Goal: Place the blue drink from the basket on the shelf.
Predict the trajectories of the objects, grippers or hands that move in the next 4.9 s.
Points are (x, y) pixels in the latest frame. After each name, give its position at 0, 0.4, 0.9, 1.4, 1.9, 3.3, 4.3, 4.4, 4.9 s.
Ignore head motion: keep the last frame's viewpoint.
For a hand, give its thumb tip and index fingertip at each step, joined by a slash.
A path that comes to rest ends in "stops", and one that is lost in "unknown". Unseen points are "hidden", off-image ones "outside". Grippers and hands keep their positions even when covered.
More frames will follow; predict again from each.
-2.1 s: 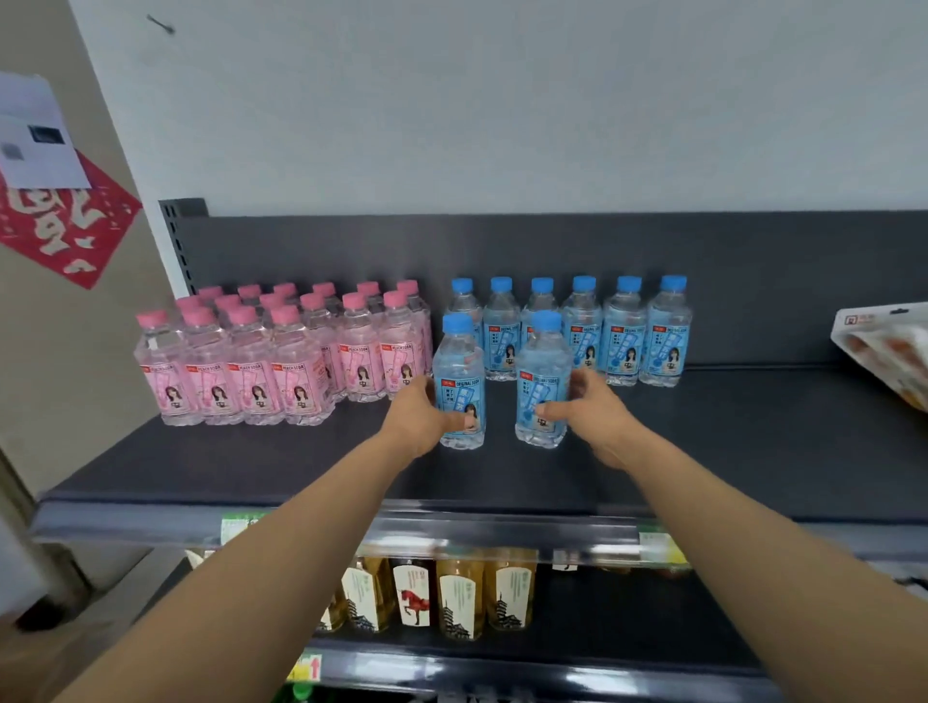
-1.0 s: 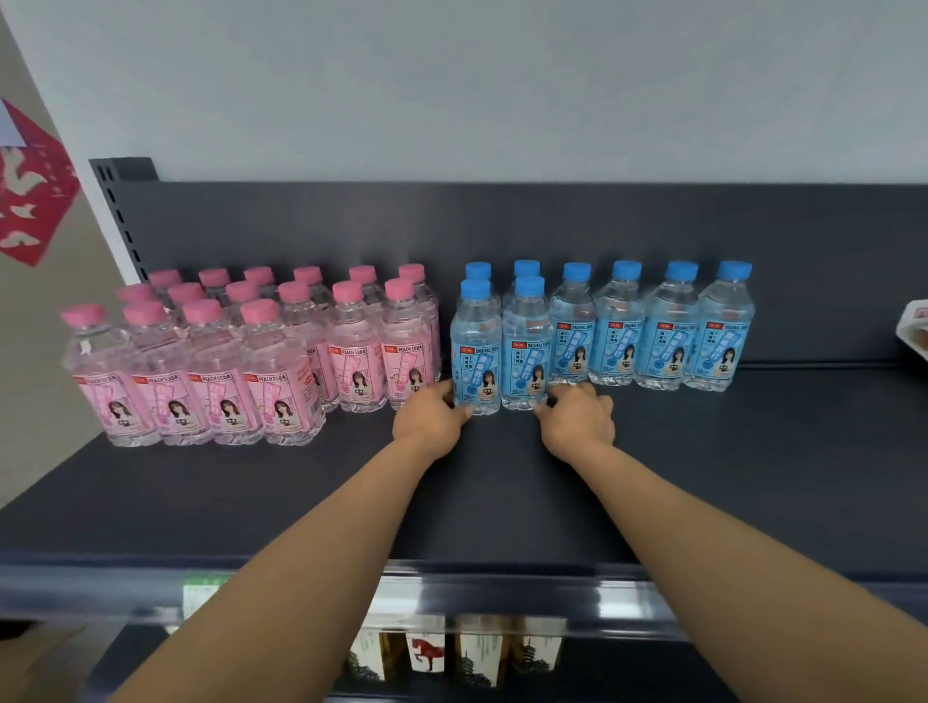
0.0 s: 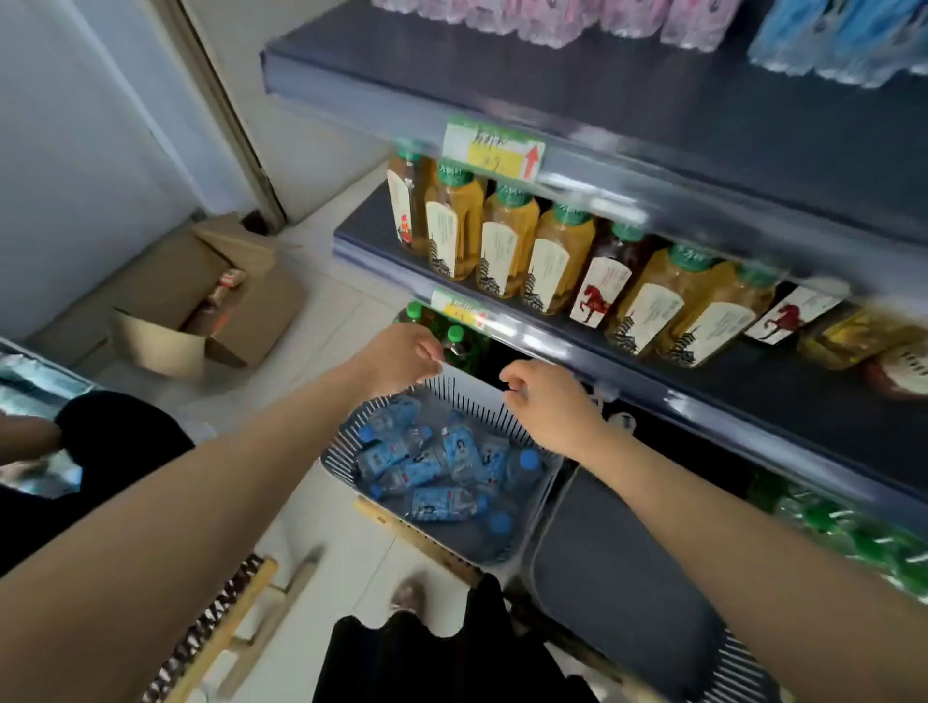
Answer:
blue drink bottle: (389, 420) (389, 420) (393, 411) (390, 409) (400, 385) outside outside outside outside
blue drink bottle: (460, 449) (460, 449) (454, 443) (457, 445) (451, 402) outside outside outside outside
left hand: (436, 368)/(440, 363) (367, 429)/(365, 420) (376, 434)/(368, 421) (387, 410)/(373, 412) (406, 360)/(394, 355) outside outside outside/(910, 75) outside/(911, 87)
right hand: (506, 387)/(500, 377) (485, 447)/(492, 440) (453, 460)/(468, 453) (447, 450)/(466, 458) (453, 423)/(460, 421) outside outside outside outside

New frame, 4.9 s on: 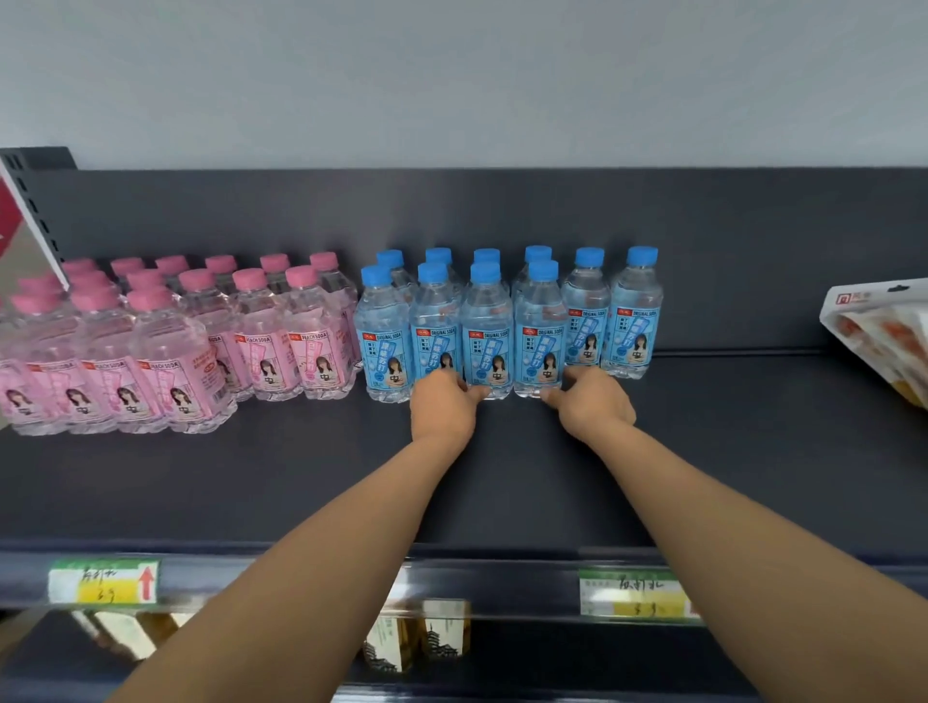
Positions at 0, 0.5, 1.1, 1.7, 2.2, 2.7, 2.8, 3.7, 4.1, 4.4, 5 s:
blue drink bottle: outside outside outside outside outside outside outside outside outside (245, 455) (435, 421)
blue drink bottle: outside outside outside outside outside outside outside outside (141, 619) (371, 496) (552, 415)
left hand: (484, 383)/(468, 397) (432, 448)/(432, 436) outside outside outside outside outside outside (33, 567)/(44, 525) (278, 469)/(287, 422) (459, 454)/(453, 385)
right hand: (544, 386)/(559, 374) (473, 446)/(481, 419) outside outside outside outside outside outside (252, 556)/(227, 558) (390, 476)/(384, 462) (518, 467)/(573, 403)

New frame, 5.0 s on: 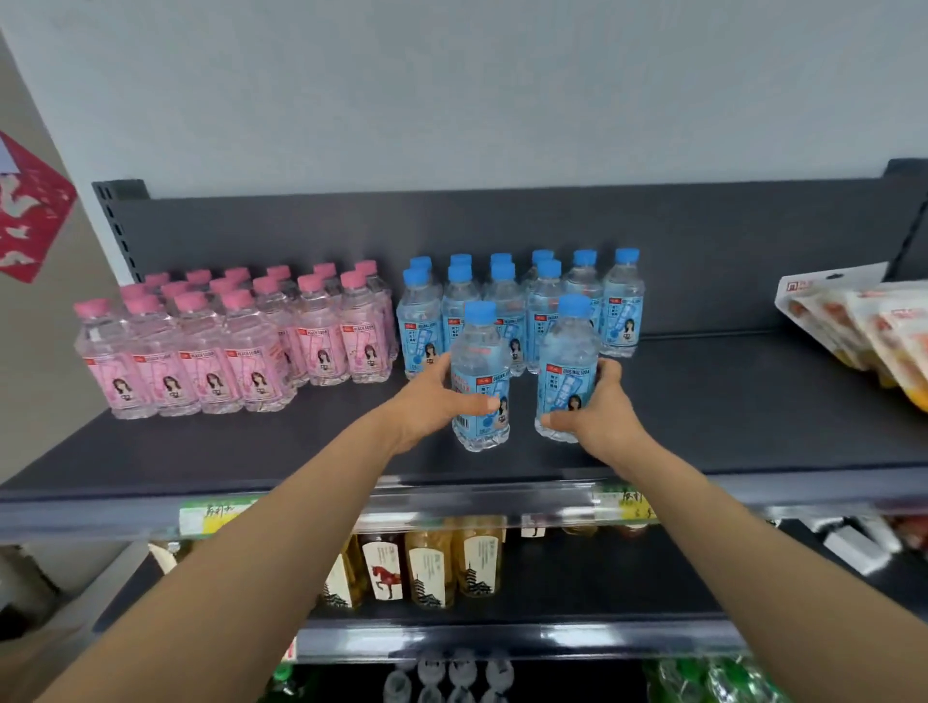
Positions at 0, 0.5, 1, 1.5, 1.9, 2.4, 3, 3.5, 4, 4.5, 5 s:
blue drink bottle: (480, 378) (548, 354) (589, 331) (585, 324) stops
blue drink bottle: (567, 370) (627, 347) (643, 328) (636, 319) stops
blue drink bottle: outside outside outside outside outside outside outside outside outside (267, 677) (373, 396)
blue drink bottle: outside outside outside outside outside outside outside outside outside outside (487, 412)
left hand: (497, 405)/(486, 358) (558, 369)/(542, 345) (601, 364)/(569, 348) (588, 367)/(577, 365) (523, 438)/(519, 428) outside outside outside outside outside/(261, 655) (377, 431)/(368, 382)
right hand: (540, 416)/(580, 367) (607, 391)/(634, 347) (628, 379)/(656, 337) (654, 365)/(649, 347) (554, 435)/(543, 425) outside outside outside outside (283, 674)/(290, 671) (448, 343)/(433, 335)

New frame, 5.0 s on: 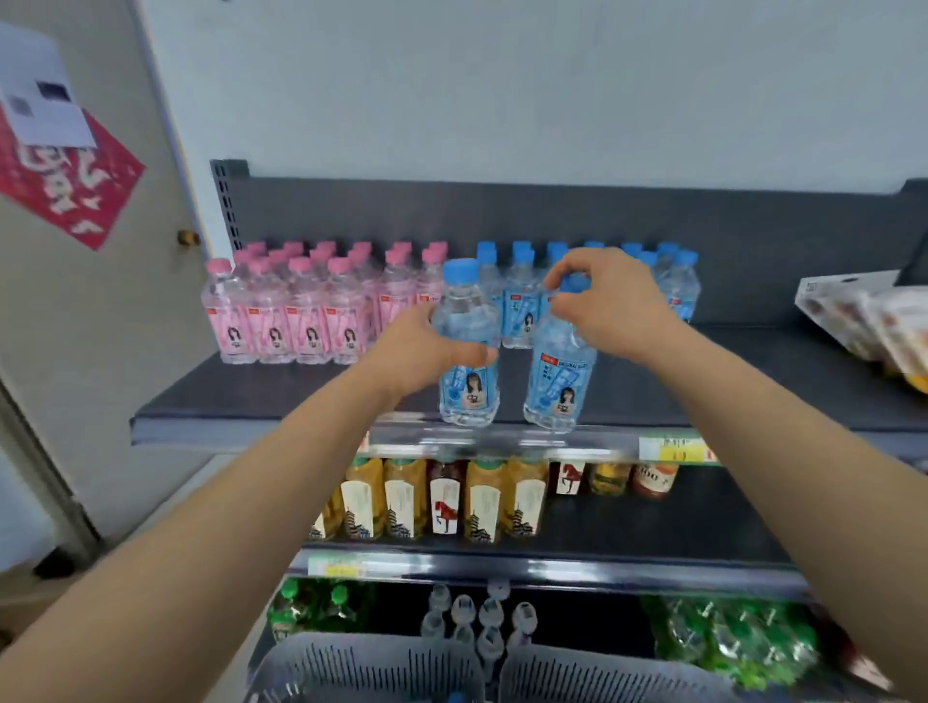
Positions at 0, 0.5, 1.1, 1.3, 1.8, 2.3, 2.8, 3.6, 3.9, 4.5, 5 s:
blue drink bottle: (467, 345) (493, 333) (484, 324) stops
blue drink bottle: (561, 362) (555, 335) (527, 323) (525, 318) (523, 309) stops
blue drink bottle: outside outside outside outside outside outside outside outside outside (335, 640) (427, 408)
blue drink bottle: outside outside outside outside outside outside outside outside outside (408, 614) (519, 399)
left hand: (492, 361)/(480, 326) (518, 344)/(505, 322) (494, 363)/(482, 341) (492, 355)/(469, 337) (473, 359)/(466, 346) (419, 571)/(425, 563) outside outside outside (337, 612)/(332, 598) (431, 363)/(425, 340)
right hand: (553, 295)/(543, 288) (551, 298)/(558, 257) (521, 359)/(541, 340) (516, 352)/(541, 338) (542, 357)/(537, 345) (456, 570)/(445, 566) outside/(444, 686) outside/(447, 694) outside (387, 560)/(396, 566) (506, 319)/(525, 329)

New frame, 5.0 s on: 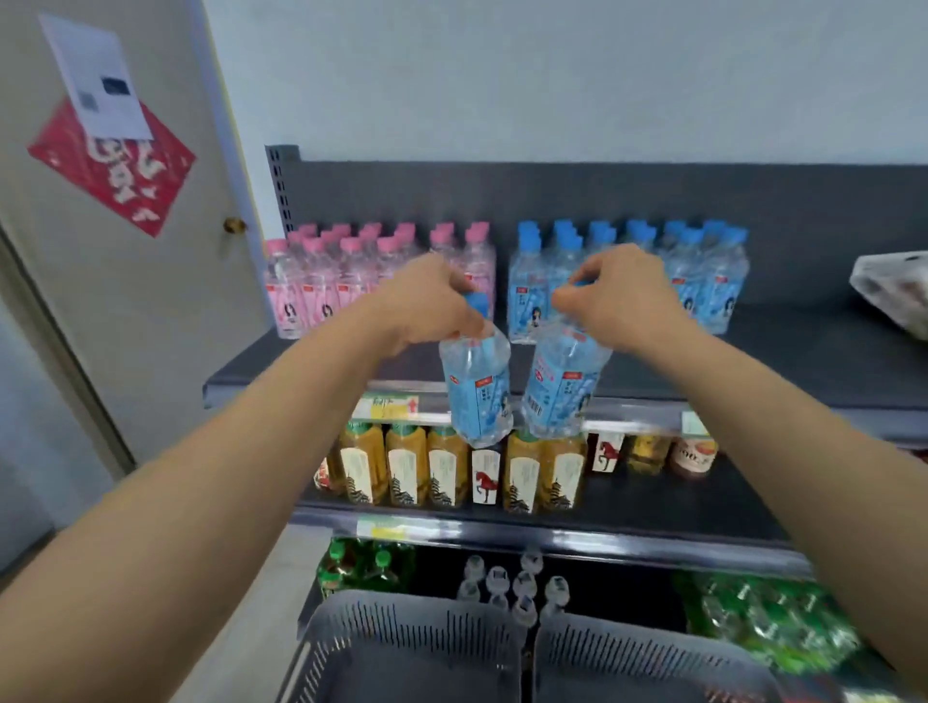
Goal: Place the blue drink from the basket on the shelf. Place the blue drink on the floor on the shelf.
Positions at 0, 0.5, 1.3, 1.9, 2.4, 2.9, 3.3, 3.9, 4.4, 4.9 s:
blue drink bottle: (477, 377) (585, 325) (594, 309) (609, 291) stops
blue drink bottle: (567, 368) (660, 313) (644, 314) (646, 297) stops
left hand: (486, 330)/(480, 310) (601, 268)/(595, 243) (590, 352)/(576, 343) (598, 329)/(584, 333) (605, 331)/(594, 338) (646, 420)/(638, 417) outside outside outside outside
right hand: (559, 289)/(575, 300) (646, 249)/(678, 255) (636, 344)/(642, 315) (651, 325)/(660, 298) (669, 330)/(674, 303) (673, 408)/(662, 396) outside outside outside outside

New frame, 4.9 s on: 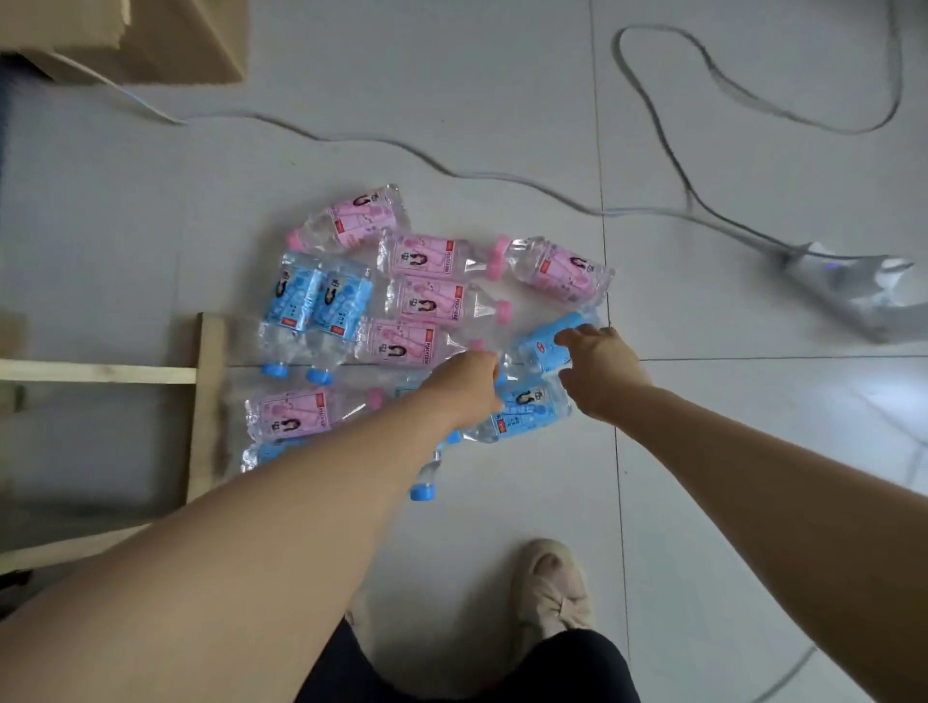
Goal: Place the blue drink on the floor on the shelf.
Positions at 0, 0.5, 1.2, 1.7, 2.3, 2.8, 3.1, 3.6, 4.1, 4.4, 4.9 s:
blue drink bottle: (515, 415) (526, 403) (523, 286) hidden hidden hidden hidden hidden hidden hidden hidden
blue drink bottle: (548, 348) (541, 348) (651, 92) hidden hidden hidden hidden hidden hidden hidden hidden
left hand: (494, 402)/(495, 384) (509, 429)/(504, 397) (479, 354)/(475, 289) unknown
right hand: (576, 368)/(558, 332) (565, 357)/(538, 311) (655, 187)/(648, 89) unknown

